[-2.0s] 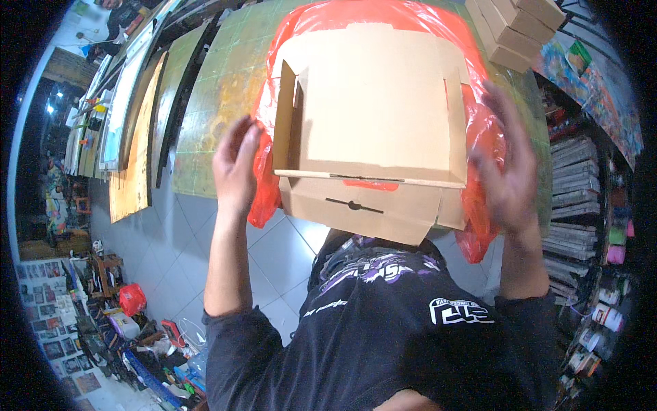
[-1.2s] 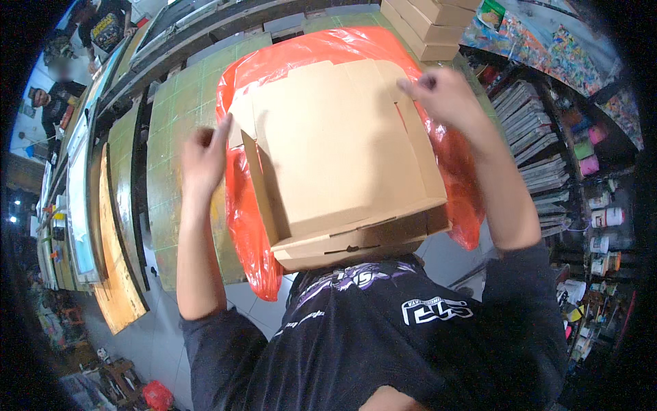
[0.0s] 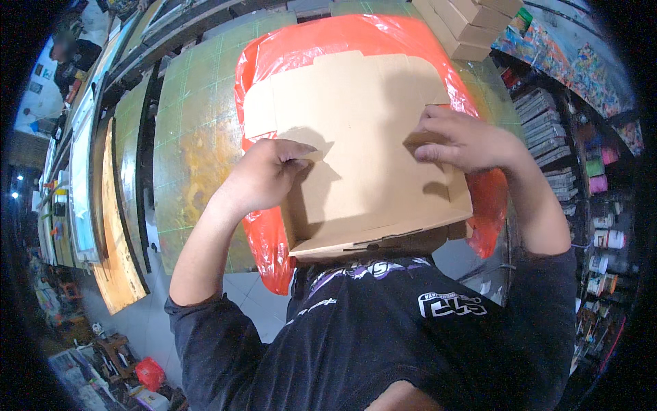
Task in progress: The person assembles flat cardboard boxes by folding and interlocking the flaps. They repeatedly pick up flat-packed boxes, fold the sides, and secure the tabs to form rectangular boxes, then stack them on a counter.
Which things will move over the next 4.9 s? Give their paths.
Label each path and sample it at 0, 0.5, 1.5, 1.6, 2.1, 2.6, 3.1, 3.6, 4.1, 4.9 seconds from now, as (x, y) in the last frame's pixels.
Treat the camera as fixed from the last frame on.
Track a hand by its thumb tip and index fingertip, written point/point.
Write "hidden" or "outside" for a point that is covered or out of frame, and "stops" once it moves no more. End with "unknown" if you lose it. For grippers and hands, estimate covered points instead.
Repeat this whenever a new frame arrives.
brown cardboard box: (361, 164) (366, 166) (368, 177) (367, 179) (364, 180) (378, 210) (373, 204) (397, 190) (374, 214) (393, 155)
left hand: (302, 165)/(312, 156) (303, 171)/(312, 160) (240, 144)/(249, 120) (240, 143)/(250, 119) (262, 198)/(252, 156) (291, 276)/(271, 179) (218, 223)/(246, 167) (225, 235)/(245, 156) (240, 221)/(250, 155) (251, 149)/(267, 99)
right hand: (422, 147)/(416, 140) (323, 79)/(333, 54) (462, 99)/(448, 84) (466, 91)/(453, 82) (501, 129)/(490, 98) (485, 174)/(488, 138) (494, 163)/(484, 145) (530, 200)/(491, 161) (521, 197)/(477, 152) (469, 144)/(459, 99)

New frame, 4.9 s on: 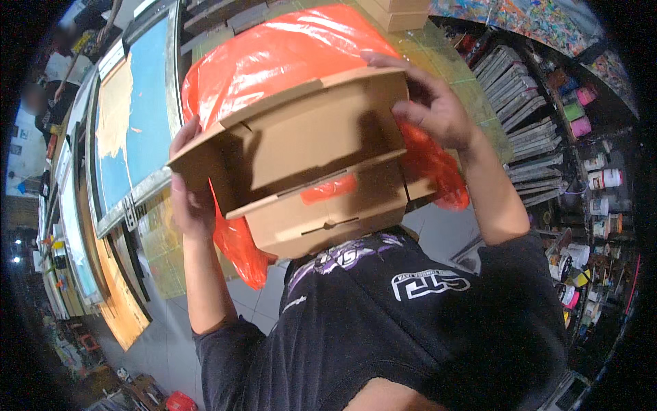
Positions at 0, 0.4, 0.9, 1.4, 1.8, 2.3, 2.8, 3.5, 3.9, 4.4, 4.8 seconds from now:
brown cardboard box: (308, 142) (300, 129) (299, 113) (302, 111) (298, 125) (291, 132) (289, 133) (288, 134) (287, 127) (290, 121) (288, 121)
left hand: (174, 170)/(190, 122) (213, 167)/(193, 115) (226, 138)/(204, 109) (165, 152)/(204, 111) (217, 153)/(209, 131) (276, 176)/(238, 150) (283, 182)/(246, 158) (287, 185)/(251, 166) (278, 175)/(259, 153) (282, 167)/(280, 145) (278, 165)/(277, 145)
right hand: (392, 109)/(372, 65) (393, 90)/(376, 56) (406, 50)/(380, 39) (417, 52)/(368, 50) (381, 97)/(372, 74) (352, 149)/(348, 111) (350, 158)/(342, 125) (348, 158)/(344, 135) (347, 152)/(336, 132) (339, 149)/(333, 129) (336, 145)/(331, 128)

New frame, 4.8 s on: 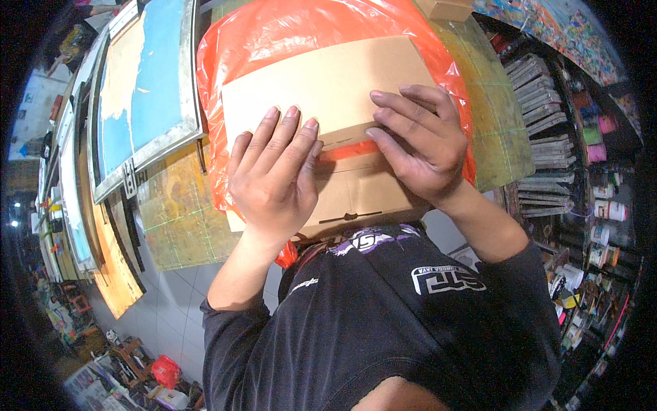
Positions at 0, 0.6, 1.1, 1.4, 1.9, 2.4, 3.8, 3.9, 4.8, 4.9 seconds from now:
brown cardboard box: (328, 96) (326, 97) (327, 96) (328, 94) (312, 107) (306, 107) (307, 104) (307, 104) (322, 100) (319, 98)
left hand: (310, 143)/(313, 121) (308, 147)/(314, 124) (309, 148)/(314, 124) (318, 148)/(311, 123) (314, 176)/(309, 165) (309, 160)/(298, 147) (308, 158)/(298, 144) (309, 158)/(298, 144) (322, 156)/(316, 123) (321, 154)/(316, 121)
right hand: (378, 130)/(378, 111) (376, 131)/(376, 110) (375, 129)/(376, 108) (378, 136)/(371, 113) (366, 139)/(357, 106) (357, 141)/(350, 117) (358, 139)/(352, 119) (357, 139)/(352, 119) (370, 134)/(362, 117) (371, 131)/(365, 111)

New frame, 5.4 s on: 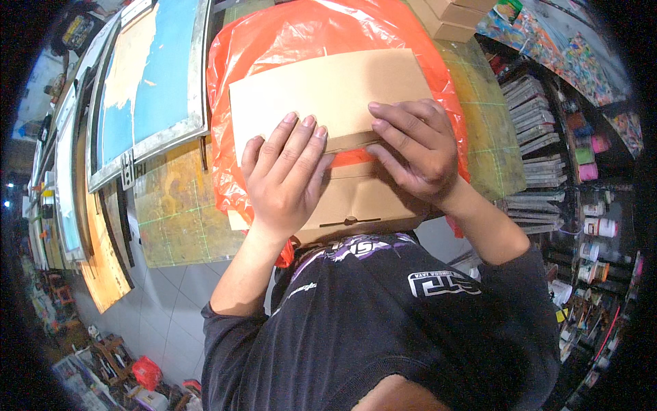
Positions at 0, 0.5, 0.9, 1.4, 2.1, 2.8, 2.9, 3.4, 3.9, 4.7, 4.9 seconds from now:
brown cardboard box: (331, 103) (330, 106) (326, 108) (325, 107) (322, 117) (362, 84) (381, 53) hidden outside outside outside
left hand: (325, 156)/(321, 130) (318, 156)/(320, 133) (314, 158)/(319, 133) (280, 164)/(228, 120) (218, 202)/(176, 110) (212, 121)/(206, 80) (204, 105)/(205, 74) (190, 114)/(191, 93) (205, 131)/(190, 97) (338, 244)/(297, 206) (336, 261)/(318, 233)
right hand: (377, 143)/(375, 123) (376, 150)/(366, 127) (377, 153)/(351, 131) (390, 140)/(397, 86) (468, 193)/(451, 40) (463, 114)/(447, 35) (486, 88)/(471, 22) unknown

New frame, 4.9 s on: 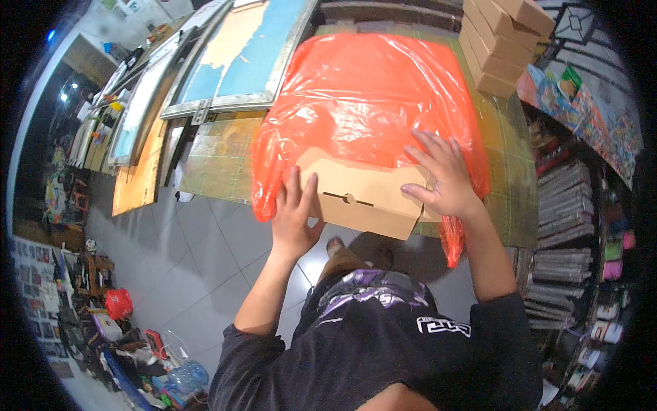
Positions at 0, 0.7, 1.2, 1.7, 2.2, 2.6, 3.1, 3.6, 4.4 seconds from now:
brown cardboard box blank: (354, 193) (355, 203) (378, 218) (330, 247) (346, 228) (345, 208) (369, 268) (268, 242) (366, 132)
left hand: (322, 219)/(313, 174) (282, 317)/(245, 291) (243, 358)/(224, 336) (239, 339)/(244, 316) (304, 305)/(317, 286) (307, 288)/(316, 268) (323, 380)/(319, 356) (123, 396)/(94, 331) (328, 202)/(328, 188)
right hand: (407, 190)/(409, 148) (420, 276)/(401, 259) (460, 286)/(455, 272) (392, 323)/(384, 318) (439, 270)/(448, 260) (453, 229)/(450, 226) (477, 242)/(490, 226) (477, 258)/(481, 241) (493, 192)/(500, 181)

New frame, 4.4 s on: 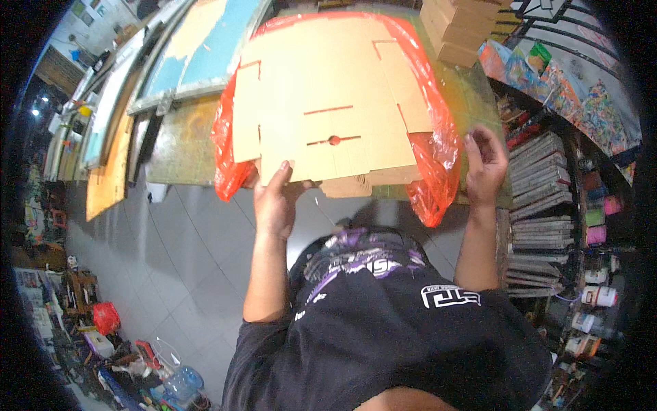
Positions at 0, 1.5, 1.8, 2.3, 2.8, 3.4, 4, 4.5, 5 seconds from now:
brown cardboard box blank: (323, 98) (313, 75) (314, 71) (318, 61) (350, 86) (352, 96) (359, 92) (360, 83) (352, 88)
left hand: (281, 161)/(282, 149) (271, 108)/(271, 102) (280, 108)/(276, 103) (288, 120)/(293, 94) (293, 126)/(293, 102) (292, 129)/(293, 117) (292, 130)/(297, 115) (300, 108)/(303, 98) (302, 107)/(310, 95)
right hand: (469, 134)/(474, 123) (354, 114)/(338, 105) (345, 88)/(337, 83) (365, 68)/(351, 60) (453, 118)/(448, 102) (446, 127)/(456, 108) (480, 96)/(477, 100) (446, 106)/(444, 96) (437, 111)/(433, 98)

